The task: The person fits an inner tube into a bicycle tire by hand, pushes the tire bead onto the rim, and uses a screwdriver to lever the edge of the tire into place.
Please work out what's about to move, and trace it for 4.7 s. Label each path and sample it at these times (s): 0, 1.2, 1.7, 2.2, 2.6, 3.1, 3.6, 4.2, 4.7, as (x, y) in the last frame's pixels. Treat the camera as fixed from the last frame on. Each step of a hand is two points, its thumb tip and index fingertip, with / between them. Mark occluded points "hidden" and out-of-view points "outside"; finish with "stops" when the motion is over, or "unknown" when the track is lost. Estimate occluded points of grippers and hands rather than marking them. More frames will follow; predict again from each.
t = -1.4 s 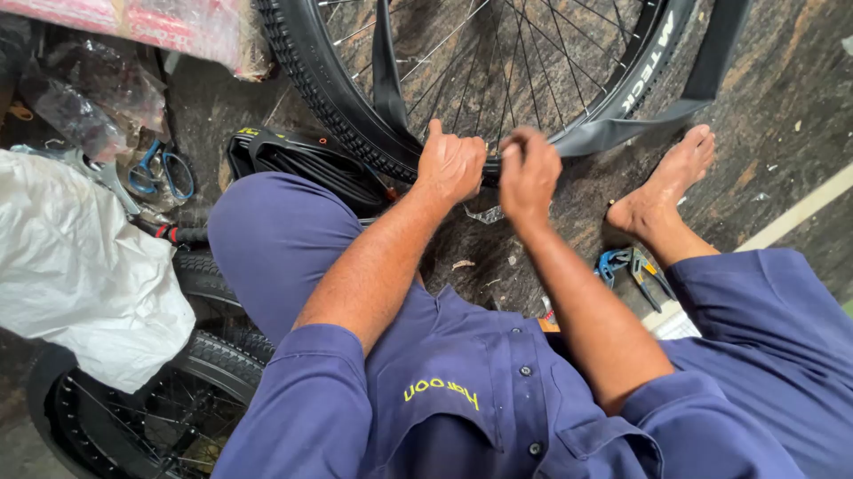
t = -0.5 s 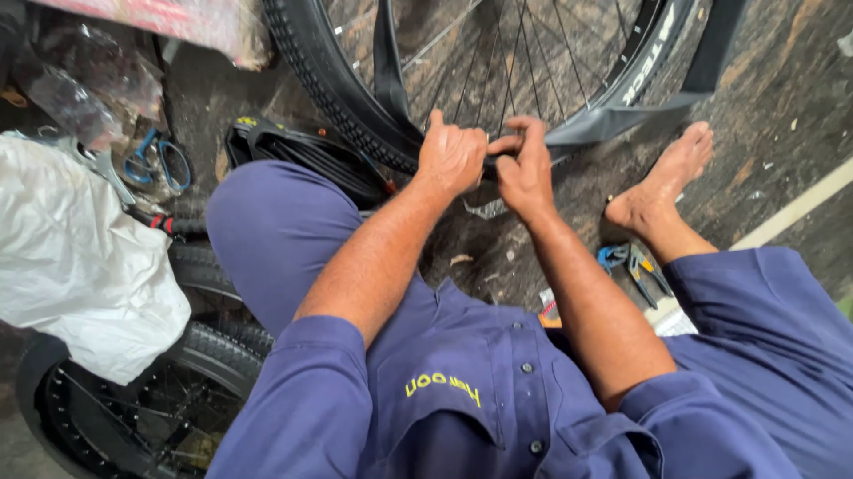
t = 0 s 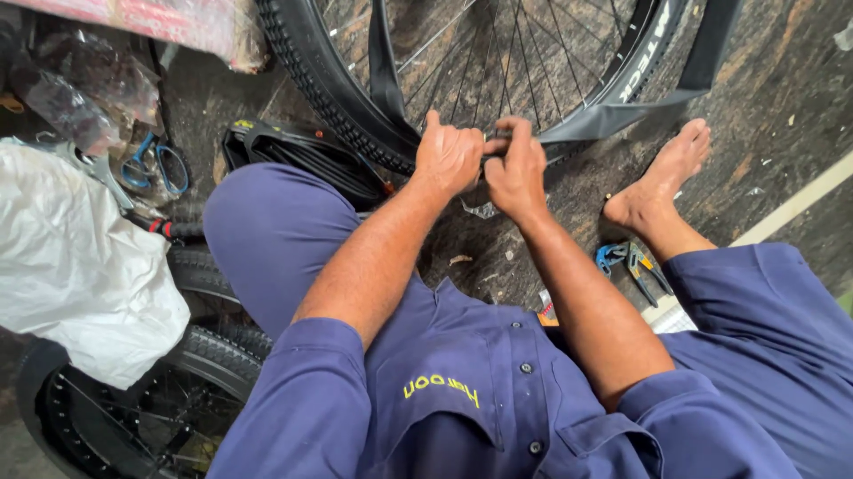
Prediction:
spoked bicycle wheel with black tire: (480, 29) (467, 23) (479, 12) outside (489, 3) outside outside stops
dark gray rubber inner tube: (584, 124) (587, 124) (590, 121) (600, 122) (597, 121) (599, 122) (602, 124) (602, 125) (583, 132)
left hand: (470, 152)/(468, 151) (469, 189)/(454, 149) (452, 149)/(446, 145) (449, 148)/(443, 152) (449, 146)/(441, 151) (451, 148)/(444, 151) (452, 148)/(444, 151) (450, 151)/(443, 154) (456, 143)/(438, 150)
right hand: (498, 159)/(502, 125) (622, 154)/(633, 145) (486, 131)/(473, 125) (475, 137)/(468, 130) (464, 136)/(476, 134) (466, 140)/(475, 135) (466, 139)/(475, 133) (468, 138)/(473, 134) (461, 141)/(466, 133)

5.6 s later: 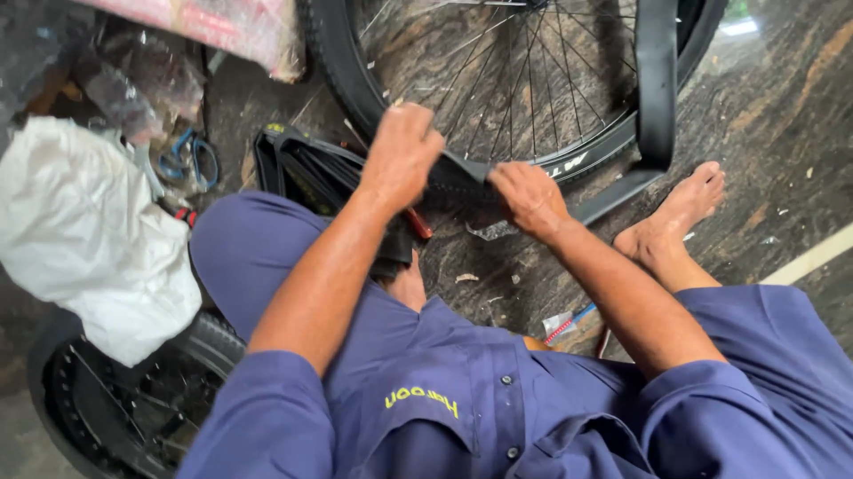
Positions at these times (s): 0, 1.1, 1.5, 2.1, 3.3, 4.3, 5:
spoked bicycle wheel with black tire: (522, 27) (530, 50) (521, 47) (505, 36) (533, 35) (547, 37) (545, 64)
dark gray rubber inner tube: (626, 186) (559, 231) (574, 203) (591, 147) (573, 180) (720, 94) (444, 93)
left hand: (432, 156)/(435, 142) (394, 132)/(389, 133) (389, 157)/(395, 143) (435, 194)/(436, 188) (427, 172)/(424, 173) (428, 198)/(423, 196) (429, 243)/(455, 193)
right hand: (500, 193)/(492, 170) (595, 199)/(563, 174) (650, 176)/(655, 152) (515, 173)/(497, 167) (476, 193)/(460, 181) (617, 192)/(619, 183) (498, 218)/(492, 206)

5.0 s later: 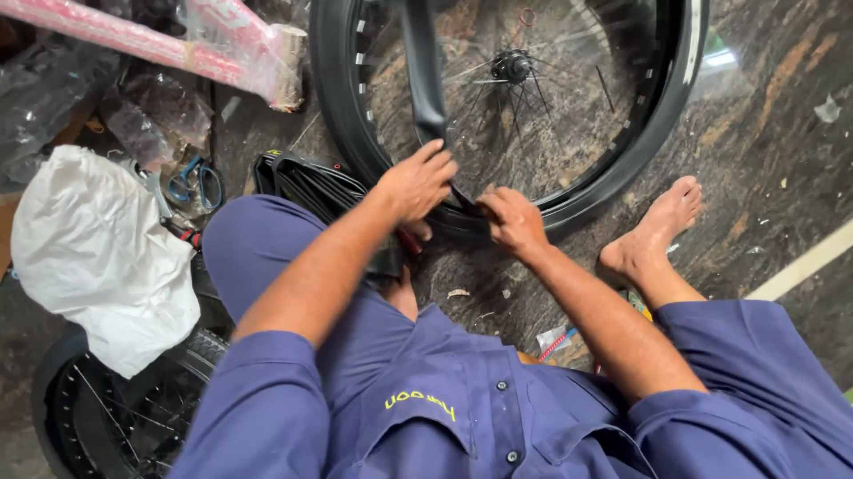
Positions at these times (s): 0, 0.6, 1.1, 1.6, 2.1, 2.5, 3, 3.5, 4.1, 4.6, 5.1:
spoked bicycle wheel with black tire: (510, 67) (487, 67) (508, 74) (519, 74) (519, 69) (510, 83) (490, 86) (495, 99) (510, 93) (499, 84) (525, 77)
dark gray rubber inner tube: (426, 100) (395, 116) (414, 112) (480, 155) (499, 147) (407, 174) (379, 119) (366, 114) (544, 227) (475, 225) hidden
left hand: (423, 237)/(444, 189) (444, 216)/(443, 214) (443, 168)/(453, 155) (438, 116)/(463, 101) (460, 132)/(470, 114) (464, 244)/(475, 219) (438, 229)/(437, 229) (408, 240)/(427, 213) (432, 238)/(440, 230) (395, 198)/(392, 196) (393, 128)/(334, 81)
right hand: (486, 211)/(479, 198) (479, 234)/(480, 197) (535, 237)/(537, 227) (499, 212)/(517, 199) (540, 192)/(543, 178) (515, 220)/(514, 210) (474, 255)/(467, 230) (538, 232)/(543, 232) (469, 264)/(465, 237) (536, 232)/(535, 226) (444, 223)/(433, 196)

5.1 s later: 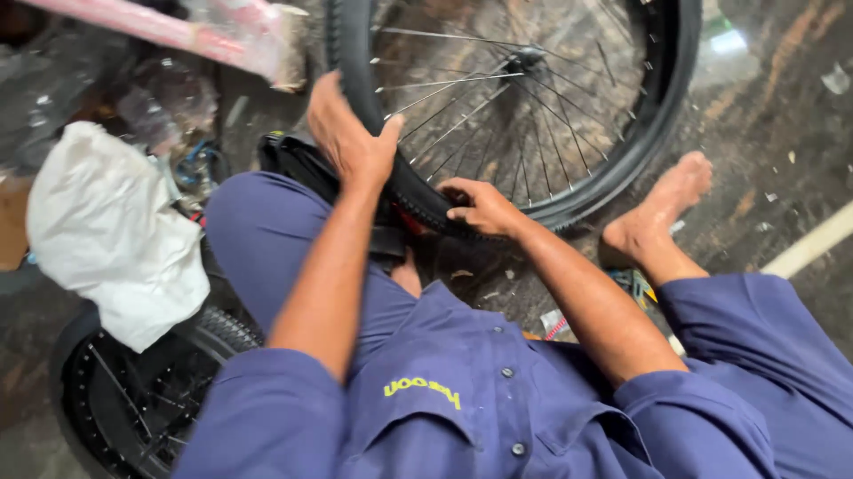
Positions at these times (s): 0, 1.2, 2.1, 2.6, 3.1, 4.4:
spoked bicycle wheel with black tire: (520, 64) (831, 277) (679, 130) (663, 106) (709, 116) (665, 94)
right hand: (451, 215)/(439, 190) (730, 250)/(752, 195) (385, 231)/(365, 182) (367, 172)/(359, 143) (467, 152)/(455, 111) (360, 159)/(365, 120)

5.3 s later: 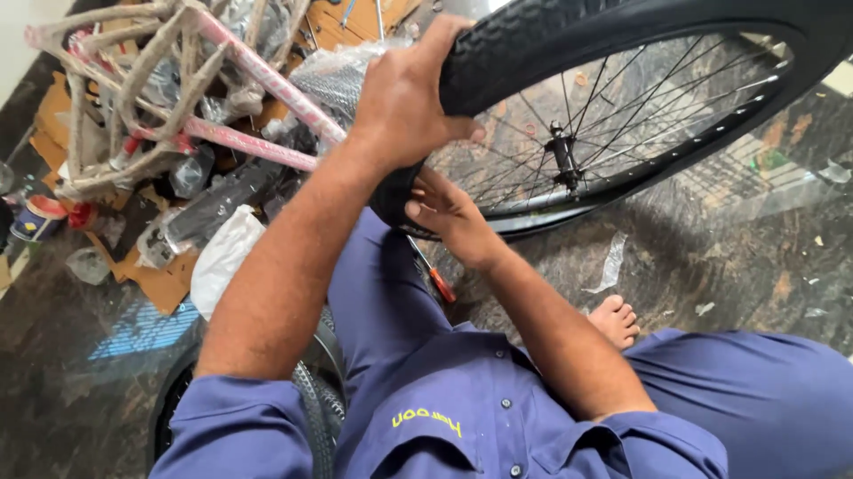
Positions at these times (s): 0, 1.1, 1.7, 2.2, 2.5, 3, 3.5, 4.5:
spoked bicycle wheel with black tire: (576, 133) (611, 135) (590, 137) (577, 137) (584, 147) (596, 130) (596, 129) (544, 134)
left hand: (479, 129)/(468, 29) (486, 176)/(449, 46) (483, 119)/(482, 32) (489, 110)/(493, 1) (505, 132)/(516, 31) (504, 152)/(483, 50) (468, 157)/(452, 97) (456, 139)/(439, 63)
right hand: (414, 207)/(404, 169) (499, 137)/(486, 131) (413, 219)/(401, 181) (448, 171)/(437, 153) (426, 178)/(425, 174) (508, 127)/(489, 126) (555, 101)/(581, 107) (573, 137)/(584, 129)

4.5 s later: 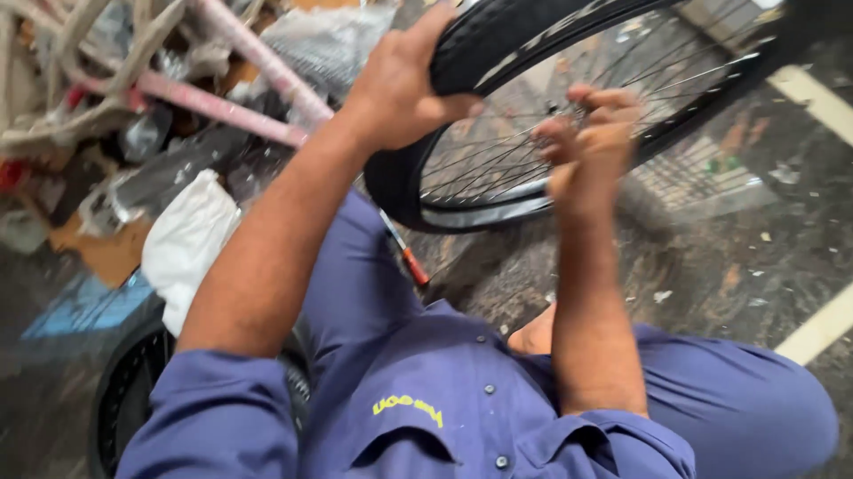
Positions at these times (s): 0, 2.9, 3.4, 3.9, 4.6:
spoked bicycle wheel with black tire: (566, 106) (589, 127) (587, 131) (592, 137) (600, 143)
left hand: (473, 106)/(464, 18) (561, 52)/(554, 31) unknown
right hand: (591, 114)/(602, 107) (436, 174)/(443, 81) (430, 217)/(407, 152) (459, 143)/(456, 109) (438, 135)/(444, 125)

